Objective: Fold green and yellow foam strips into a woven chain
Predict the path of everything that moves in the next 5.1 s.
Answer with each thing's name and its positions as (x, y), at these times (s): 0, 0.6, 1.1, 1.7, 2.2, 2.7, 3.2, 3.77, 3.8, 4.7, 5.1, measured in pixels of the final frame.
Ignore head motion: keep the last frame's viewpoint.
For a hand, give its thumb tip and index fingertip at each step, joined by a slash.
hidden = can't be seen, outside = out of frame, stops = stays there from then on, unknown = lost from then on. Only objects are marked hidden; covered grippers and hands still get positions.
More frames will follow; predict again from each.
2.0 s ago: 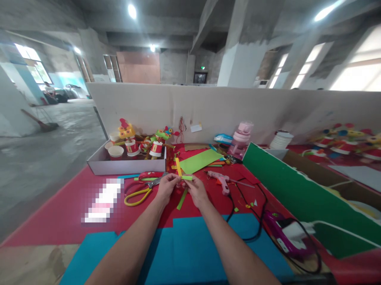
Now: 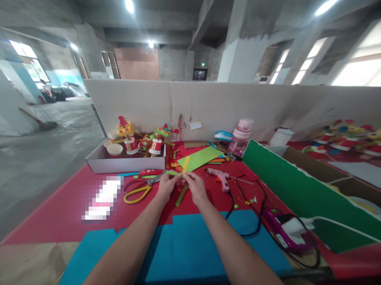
right hand: (183, 174)/(182, 174) (182, 174)/(184, 175) (182, 175)/(185, 175) (183, 175)/(186, 177) (184, 173)/(184, 173) (193, 168)/(193, 171) (200, 165)/(199, 170) (184, 174)/(184, 175) (184, 174)/(184, 174) (183, 173)/(183, 175) (187, 172)/(187, 173)

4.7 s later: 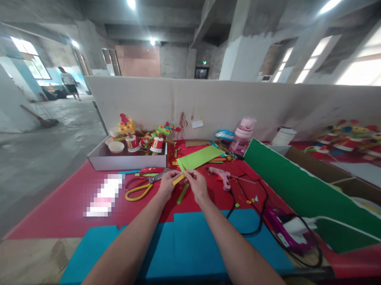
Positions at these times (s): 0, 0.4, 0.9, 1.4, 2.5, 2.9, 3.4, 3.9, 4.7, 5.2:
green and yellow woven foam strips: (183, 174) (185, 172) (186, 172) (183, 171) (191, 172) (191, 172) (204, 168) (203, 169) (201, 169) (191, 164)
green foam strip: (147, 174) (147, 174) (147, 174) (147, 174) (147, 174) (148, 173) (166, 152) (172, 170) (163, 169) (162, 171)
left hand: (183, 173)/(183, 176) (186, 176)/(185, 172) (187, 175)/(186, 174) (184, 173)/(184, 174) (158, 182)/(161, 183) (159, 177)/(162, 177) (167, 156)/(162, 158) (179, 178)/(183, 178) (173, 186)/(176, 185) (160, 178)/(161, 178)
right hand: (185, 171)/(185, 173) (188, 170)/(188, 171) (187, 171)/(188, 172) (185, 172)/(184, 174) (192, 171)/(193, 176) (191, 172)/(191, 176) (204, 167)/(205, 172) (202, 168)/(204, 172) (201, 168)/(202, 172) (191, 161)/(192, 164)

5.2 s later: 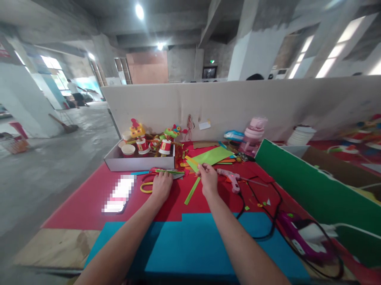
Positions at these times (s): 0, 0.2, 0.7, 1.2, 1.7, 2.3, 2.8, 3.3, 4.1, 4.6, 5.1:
green and yellow woven foam strips: (198, 165) (197, 166) (195, 168) (193, 165) (192, 163) (188, 165) (188, 165) (187, 167) (188, 168) stops
green foam strip: (170, 173) (170, 173) (163, 175) stops
left hand: (169, 179)/(170, 179) (169, 180)/(171, 180) (185, 171)/(189, 169) (186, 172)/(188, 171) (187, 169)/(189, 168) (188, 166)/(186, 168) (189, 166)/(186, 171) (189, 168)/(187, 171) (188, 169)/(186, 173) stops

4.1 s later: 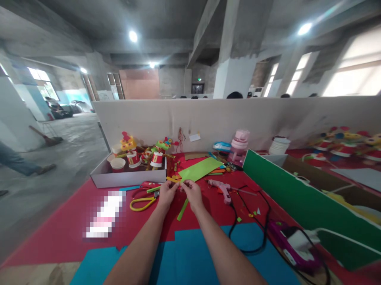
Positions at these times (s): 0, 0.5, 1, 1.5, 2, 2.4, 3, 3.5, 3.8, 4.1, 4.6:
right hand: (181, 182)/(183, 183) (181, 181)/(182, 185) (180, 183)/(182, 186) (181, 182)/(183, 186) (182, 181)/(183, 187) (182, 181)/(184, 186) (193, 178)/(192, 181) (183, 183)/(184, 185) (182, 182)/(182, 182) (181, 182)/(181, 182) (185, 180)/(184, 182)

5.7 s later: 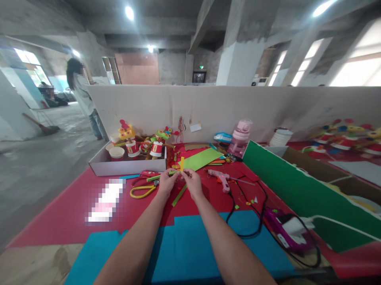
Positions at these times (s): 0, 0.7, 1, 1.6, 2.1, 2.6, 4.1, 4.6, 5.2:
right hand: (181, 171)/(182, 171) (181, 171)/(182, 172) (182, 171)/(183, 172) (181, 172)/(183, 172) (182, 171)/(183, 172) (181, 171)/(182, 173) (182, 171)/(184, 174) (191, 166)/(190, 170) (191, 166)/(191, 169)

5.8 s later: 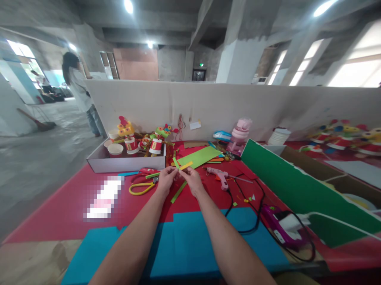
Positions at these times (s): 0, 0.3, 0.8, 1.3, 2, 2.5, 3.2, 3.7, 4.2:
right hand: (179, 171)/(180, 171) (179, 170)/(180, 170) (180, 169)/(179, 173) (179, 170)/(179, 173) (187, 165)/(189, 168) (190, 166)/(191, 168) (181, 170)/(182, 170) stops

